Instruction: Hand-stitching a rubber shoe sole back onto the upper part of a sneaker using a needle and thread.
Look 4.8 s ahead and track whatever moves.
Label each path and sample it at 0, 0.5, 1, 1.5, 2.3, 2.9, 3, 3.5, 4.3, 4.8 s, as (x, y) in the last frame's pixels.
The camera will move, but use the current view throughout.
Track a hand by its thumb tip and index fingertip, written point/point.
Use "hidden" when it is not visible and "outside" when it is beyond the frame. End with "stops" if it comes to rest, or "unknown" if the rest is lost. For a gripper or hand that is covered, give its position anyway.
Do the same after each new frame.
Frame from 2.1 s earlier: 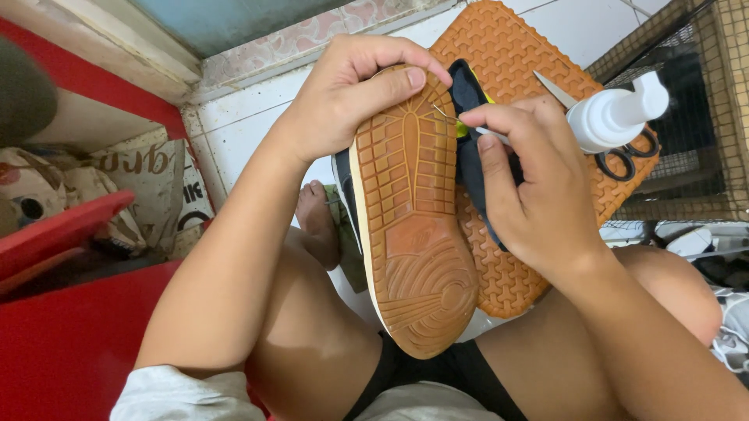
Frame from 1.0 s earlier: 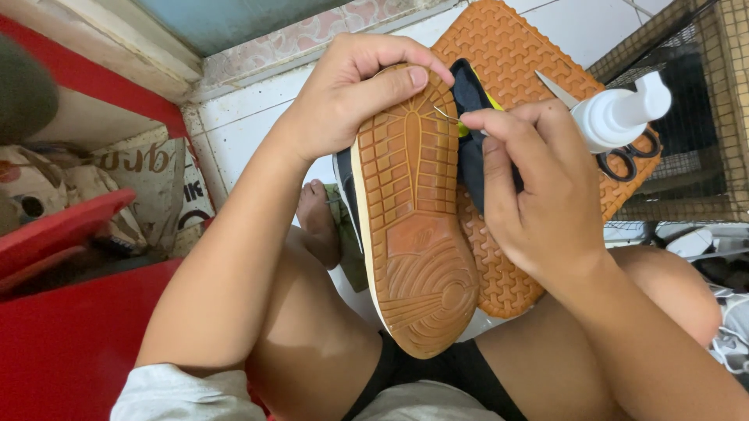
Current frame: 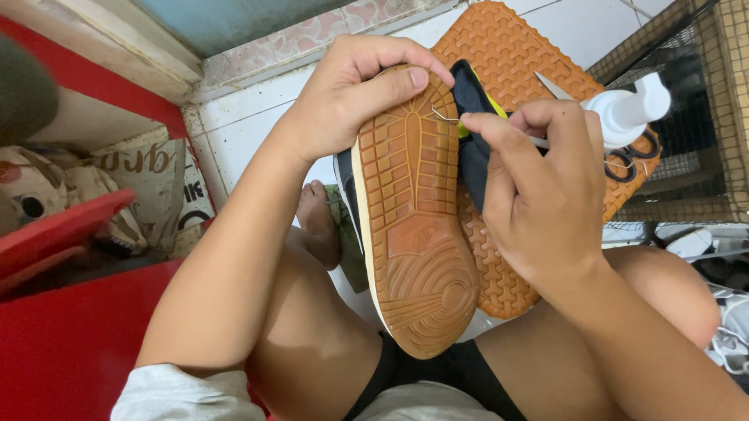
double-ended metal hook tool: (537, 141) (535, 141) (548, 144) (533, 147) (536, 141) (535, 143) (534, 144) (539, 144) (563, 138) (543, 143)
right hand: (516, 136)/(470, 117) (520, 137)/(471, 119) (526, 131)/(481, 109) (515, 138)/(470, 118) (517, 141)/(469, 116) (521, 147)/(467, 118) (519, 146)/(468, 119) (530, 148)/(470, 119) (539, 128)/(489, 106) (523, 135)/(474, 116)

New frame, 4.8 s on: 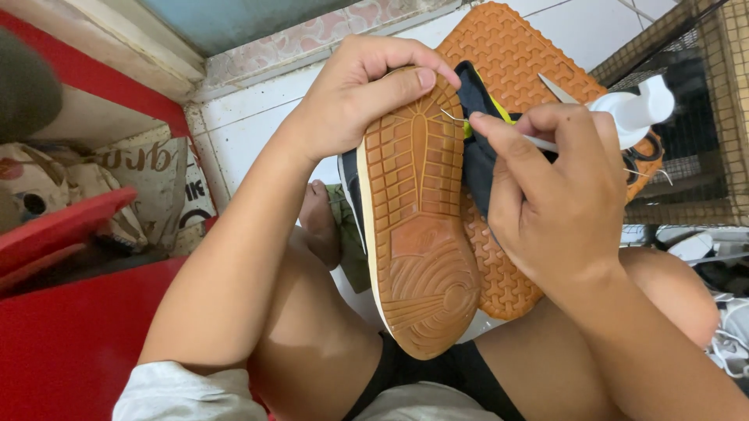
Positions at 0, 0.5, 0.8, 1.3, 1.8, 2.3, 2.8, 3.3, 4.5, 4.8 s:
double-ended metal hook tool: (547, 145) (546, 146) (544, 145) (544, 148) (551, 150) (558, 144) (548, 147) (544, 149) (470, 106) (461, 113)
right hand: (527, 137)/(478, 117) (526, 137)/(475, 119) (524, 139)/(476, 120) (530, 153)/(475, 123) (539, 158)/(476, 125) (542, 142)/(482, 117) (535, 141)/(479, 120) (536, 151)/(475, 125) (525, 131)/(487, 108) (520, 137)/(479, 115)

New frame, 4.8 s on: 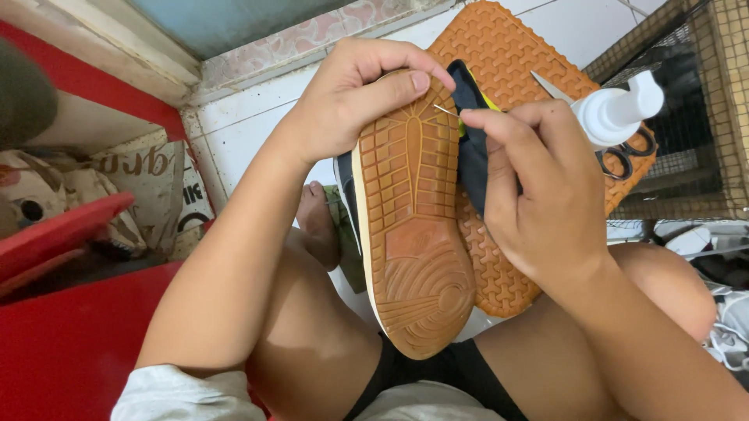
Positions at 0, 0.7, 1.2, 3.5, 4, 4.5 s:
black and white sneaker with gum sole: (412, 215) (411, 216) (411, 216) hidden hidden (511, 207)
double-ended metal hook tool: (451, 112) (442, 122) (439, 126) hidden hidden hidden
grey and yellow cloth: (473, 147) (473, 147) (473, 147) (501, 224) (401, 24) (390, 113)
left hand: (428, 80)/(450, 89) (428, 79)/(451, 88) (428, 81)/(450, 89) (463, 236)/(450, 225) (410, 29)/outside (367, 65)/(391, 58)

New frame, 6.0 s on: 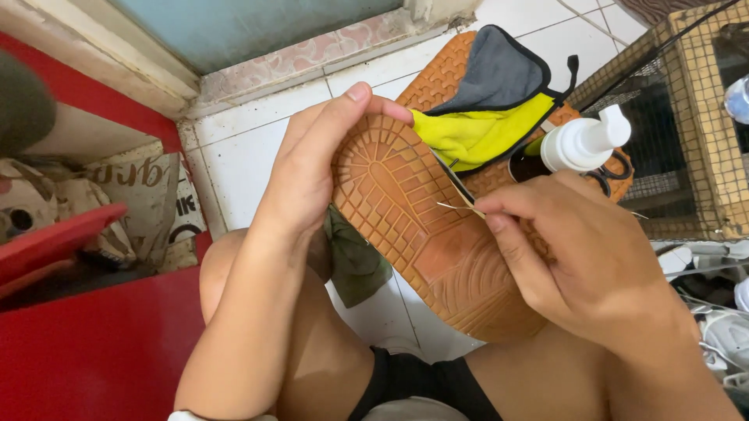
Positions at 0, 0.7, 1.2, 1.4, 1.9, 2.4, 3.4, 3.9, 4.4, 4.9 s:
black and white sneaker with gum sole: (435, 234) (436, 239) (434, 246) (433, 248) (432, 251) (434, 261) stops
double-ended metal hook tool: (470, 208) (464, 189) (446, 186) (445, 186) (452, 175) (449, 185) (457, 183) (465, 175) (466, 170) (547, 179)
left hand: (366, 88)/(410, 116) (335, 95)/(416, 126) (338, 109)/(417, 131) (338, 112)/(418, 132) (337, 116)/(418, 135) (304, 133)/(409, 144) (310, 141)/(414, 149) stops
right hand: (496, 218)/(485, 205) (508, 199)/(486, 187) (490, 197)/(466, 185) (486, 195)/(462, 184) (509, 182)/(473, 173) (509, 187)/(470, 179) (519, 180)/(471, 181) (529, 177)/(482, 172) (531, 174)/(481, 174) (504, 181)/(476, 178)

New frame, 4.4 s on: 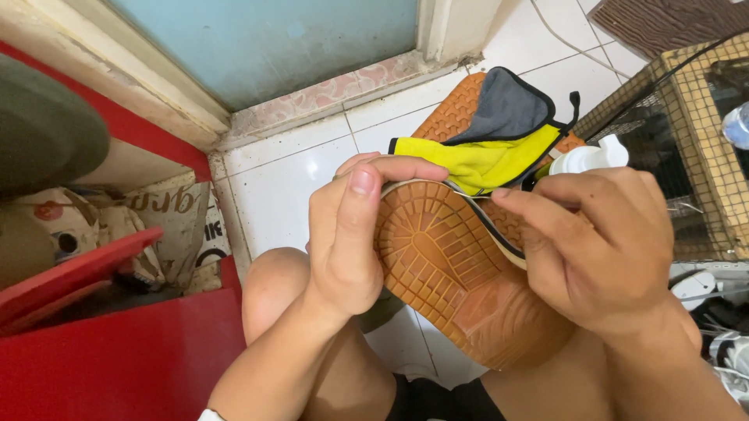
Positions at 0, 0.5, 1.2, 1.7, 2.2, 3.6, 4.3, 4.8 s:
double-ended metal hook tool: (485, 198) (558, 204) (554, 216) (545, 214) (542, 213) (464, 208) stops
right hand: (544, 200)/(498, 200) (520, 206)/(494, 204) (525, 214)/(497, 213) (530, 214)/(489, 211) (531, 212)/(490, 209) (518, 208)/(482, 207) (509, 213)/(479, 211) (515, 208)/(480, 210)

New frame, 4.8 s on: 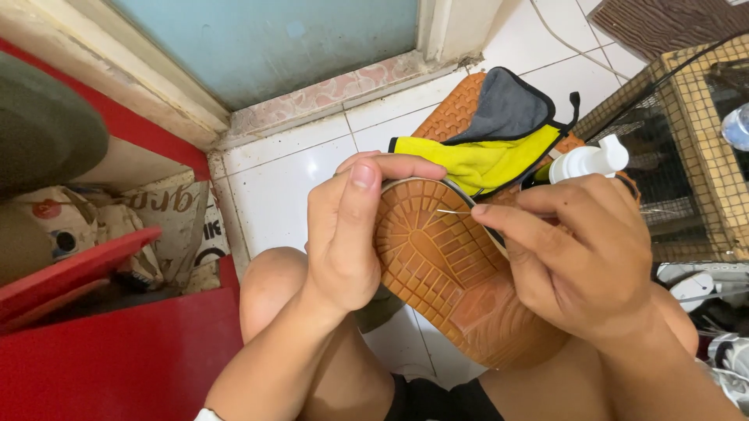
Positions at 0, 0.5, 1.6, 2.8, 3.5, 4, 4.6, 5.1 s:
double-ended metal hook tool: (462, 213) (462, 211) (462, 209) (539, 200) (529, 212) (531, 210) (536, 200) (471, 201)
right hand: (516, 208)/(481, 210) (517, 207)/(480, 210) (519, 204)/(481, 206) (531, 196)/(482, 204) (521, 207)/(478, 211) (524, 203)/(478, 207) stops

